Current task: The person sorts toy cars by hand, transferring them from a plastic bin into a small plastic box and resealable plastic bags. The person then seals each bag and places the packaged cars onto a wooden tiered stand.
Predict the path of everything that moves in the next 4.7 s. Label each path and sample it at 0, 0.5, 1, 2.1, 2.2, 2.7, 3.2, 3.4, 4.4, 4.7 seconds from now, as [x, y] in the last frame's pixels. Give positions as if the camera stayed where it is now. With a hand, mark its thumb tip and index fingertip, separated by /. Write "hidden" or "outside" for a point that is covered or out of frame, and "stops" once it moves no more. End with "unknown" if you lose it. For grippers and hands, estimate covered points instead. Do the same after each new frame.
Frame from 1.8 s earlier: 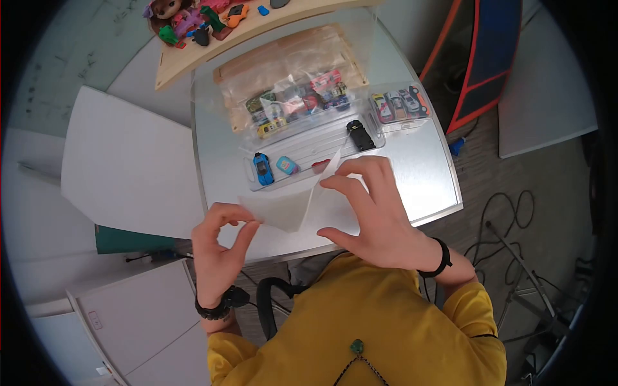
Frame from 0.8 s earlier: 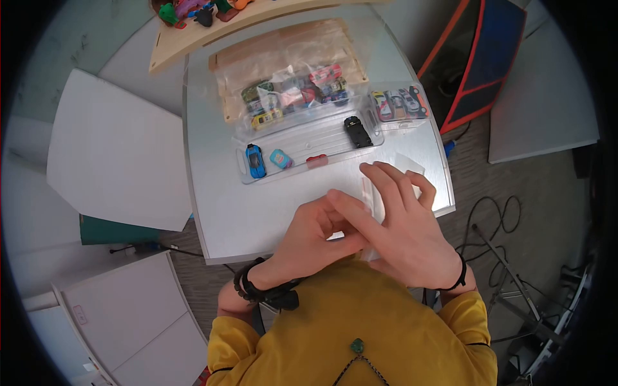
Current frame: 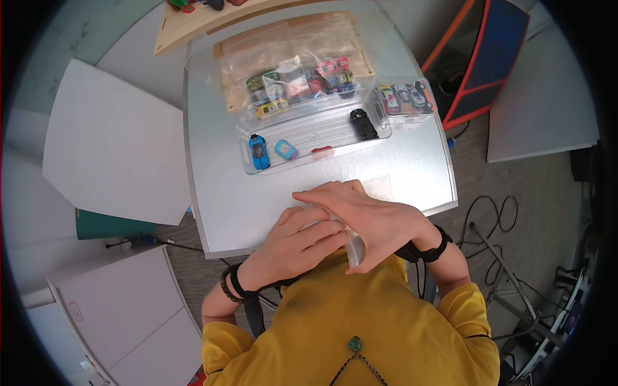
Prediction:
small clear resealable bag: [363, 214] [364, 217] [359, 211] [361, 200] [360, 199] [357, 199] [358, 194] [356, 195] [359, 194] [374, 195]
left hand: [329, 244]/[343, 234] [333, 240]/[340, 235] [330, 246]/[344, 239] [333, 236]/[349, 224] [334, 236]/[349, 222] [331, 235]/[355, 220] [339, 229]/[346, 218] [332, 227]/[341, 218] [345, 249]/[343, 240] [364, 253]/[371, 239]
right hand: [351, 266]/[297, 195] [354, 269]/[303, 188] [360, 263]/[314, 184] [357, 241]/[308, 191] [353, 242]/[307, 190] [356, 230]/[321, 182] [358, 229]/[339, 164] [369, 233]/[352, 165] [366, 247]/[350, 171] [367, 246]/[337, 185]

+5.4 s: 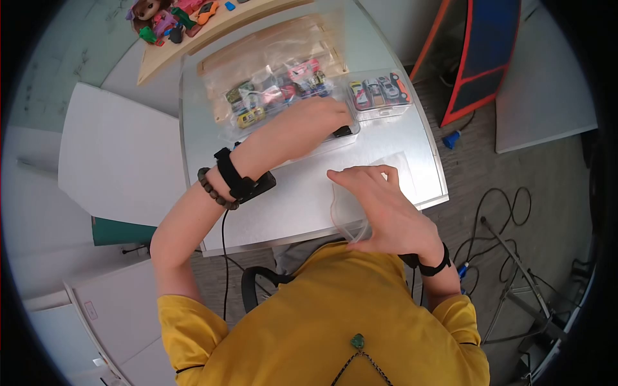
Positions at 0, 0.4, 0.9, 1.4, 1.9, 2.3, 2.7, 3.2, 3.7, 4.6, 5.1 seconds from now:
small clear resealable bag: [367, 197] [375, 195] [368, 180] [345, 181] [338, 180] [347, 179] [351, 179] [336, 183] [330, 184] [335, 186] [341, 185]
blue patterned toy car with black underside: [341, 128] [337, 125] [286, 205] [264, 207] [288, 203] [324, 193] [313, 195] [293, 210] [319, 198] [337, 197] [350, 191]
left hand: [329, 132]/[347, 125] [323, 131]/[337, 122] [282, 215]/[281, 199] [258, 218]/[257, 199] [281, 214]/[279, 197] [313, 206]/[313, 191] [303, 205]/[300, 188] [286, 217]/[284, 192] [310, 200]/[299, 178] [309, 218]/[318, 208] [314, 223]/[335, 207]
right hand: [355, 242]/[331, 173] [359, 239]/[340, 170] [358, 218]/[342, 147] [344, 218]/[318, 150] [340, 216]/[312, 149] [343, 218]/[318, 152] [348, 217]/[324, 149] [336, 218]/[304, 154] [320, 219]/[287, 165] [330, 221]/[298, 167] [345, 220]/[329, 156]

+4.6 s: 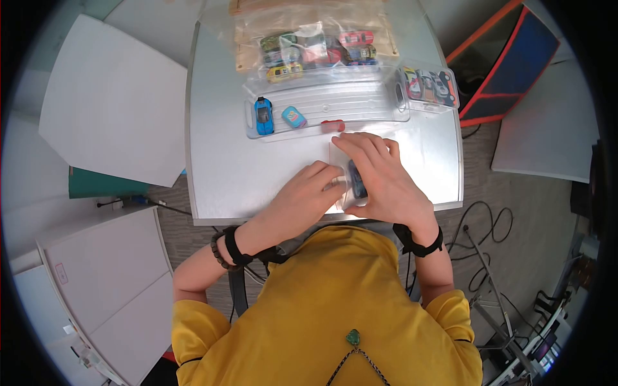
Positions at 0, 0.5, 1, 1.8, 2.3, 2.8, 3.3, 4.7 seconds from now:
small clear resealable bag: [372, 171] [377, 171] [387, 168] [391, 169] [394, 170] [389, 175] [367, 172] [372, 169]
blue patterned toy car with black underside: [357, 179] [376, 176] [395, 174] [418, 166] [421, 165] [404, 169] stops
left hand: [332, 199]/[345, 189] [336, 205]/[362, 192] [352, 198]/[381, 188] [369, 191]/[402, 188] [370, 191]/[403, 191] [354, 206]/[369, 199] [345, 201]/[356, 193] [269, 114]/[274, 115]
right hand: [354, 206]/[339, 142] [373, 209]/[380, 139] [433, 167]/[431, 152] [436, 161]/[431, 150] [437, 165]/[432, 151] [364, 217]/[340, 158] [344, 217]/[307, 162] [345, 204]/[322, 148]

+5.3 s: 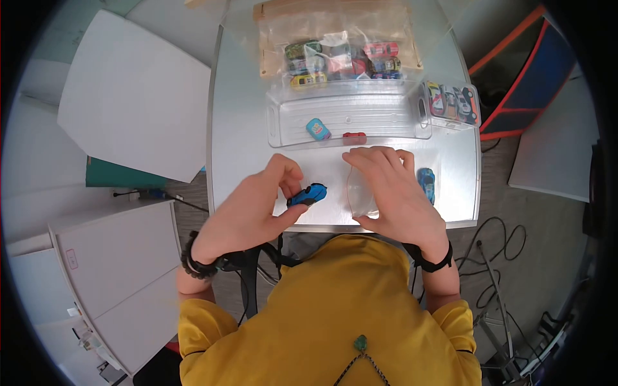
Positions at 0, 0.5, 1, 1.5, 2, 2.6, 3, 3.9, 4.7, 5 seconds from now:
small clear resealable bag: [391, 183] [384, 183] [377, 185] [372, 186] [374, 185] [383, 186] [379, 185] [380, 183] [374, 186] [366, 186]
bright blue toy sports car: [307, 196] [297, 184] [254, 189] [268, 188] [331, 184] [354, 187] [370, 190] [405, 189] hidden hidden
left hand: [303, 209]/[298, 181] [299, 195]/[298, 180] [256, 200]/[253, 189] [276, 197]/[268, 169] [334, 185]/[327, 173] [324, 198]/[330, 190] [327, 207]/[354, 196] [341, 235]/[386, 206] [342, 217]/[362, 211] [290, 159]/[318, 151]
right hand: [365, 215]/[348, 158] [363, 213]/[349, 153] [359, 214]/[341, 158] [355, 214]/[334, 158] [345, 211]/[325, 154] [344, 207]/[325, 156] [388, 224]/[384, 156] [408, 217]/[415, 147] [357, 222]/[332, 157] [357, 220]/[336, 154]

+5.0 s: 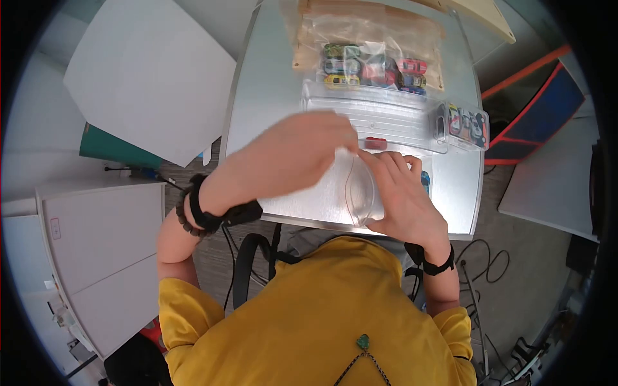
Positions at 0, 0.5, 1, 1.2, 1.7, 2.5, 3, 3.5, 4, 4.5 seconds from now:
small clear resealable bag: [386, 189] [390, 192] [395, 190] [396, 189] [398, 189] [398, 192] [394, 196] [404, 195] [409, 198] [410, 198]
small light blue toy car: [345, 129] [346, 130] [349, 185] [355, 184] [374, 187] [400, 192] hidden hidden hidden hidden
left hand: [325, 151]/[353, 148] [337, 129]/[350, 125] [351, 199]/[348, 178] [362, 196]/[354, 178] [356, 212]/[364, 200] [361, 211]/[385, 196] [356, 207]/[388, 197] [347, 212]/[368, 211] [367, 128]/[394, 131] [365, 136]/[383, 137]
right hand: [371, 221]/[364, 154] [366, 227]/[369, 155] [365, 218]/[369, 151] [364, 212]/[369, 150] [364, 212]/[368, 152] [420, 224]/[431, 166] [401, 228]/[411, 166] [377, 222]/[376, 165] [381, 230]/[386, 172] [381, 226]/[390, 167]

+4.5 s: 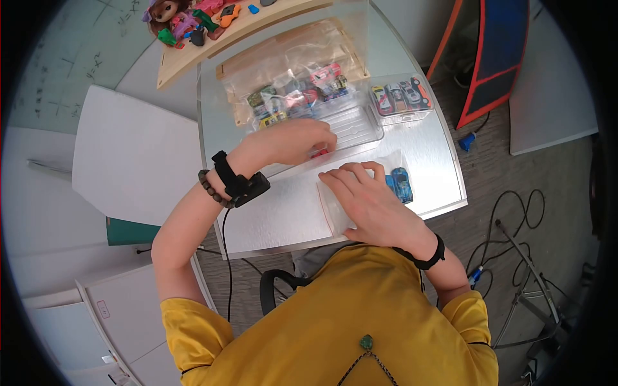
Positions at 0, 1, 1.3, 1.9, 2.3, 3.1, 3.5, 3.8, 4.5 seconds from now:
small clear resealable bag: [363, 195] [357, 192] [360, 192] [362, 197] [362, 198] [355, 192] [320, 154] [284, 111] [281, 81]
blue patterned toy car with black underside: [402, 185] [402, 185] [402, 185] [402, 185] [402, 185] [383, 201] [304, 188] [307, 152] [303, 133]
bright blue toy sports car: [389, 186] [389, 186] [389, 186] [389, 186] [389, 186] [371, 199] [338, 173] [293, 141] [283, 115]
small light blue toy car: hidden hidden hidden [374, 194] [374, 194] [361, 198] [334, 164] [297, 121] [298, 97]
small red toy car: [321, 152] [321, 199] [321, 202] [356, 193] [363, 196] [349, 196] [338, 158] [320, 105] [322, 98]
left hand: [309, 157]/[325, 151] [329, 211]/[319, 193] [338, 210]/[330, 197] [336, 223]/[353, 202] [329, 230]/[358, 205] [328, 211]/[325, 206] [314, 170]/[310, 160] [260, 91]/[254, 83] [251, 53]/[263, 51]
right hand: [349, 229]/[326, 178] [343, 222]/[318, 173] [343, 218]/[320, 170] [395, 222]/[387, 159] [392, 222]/[383, 157] [379, 175]/[379, 155] [343, 162]/[341, 137] [292, 71]/[296, 57] [276, 38]/[278, 37]

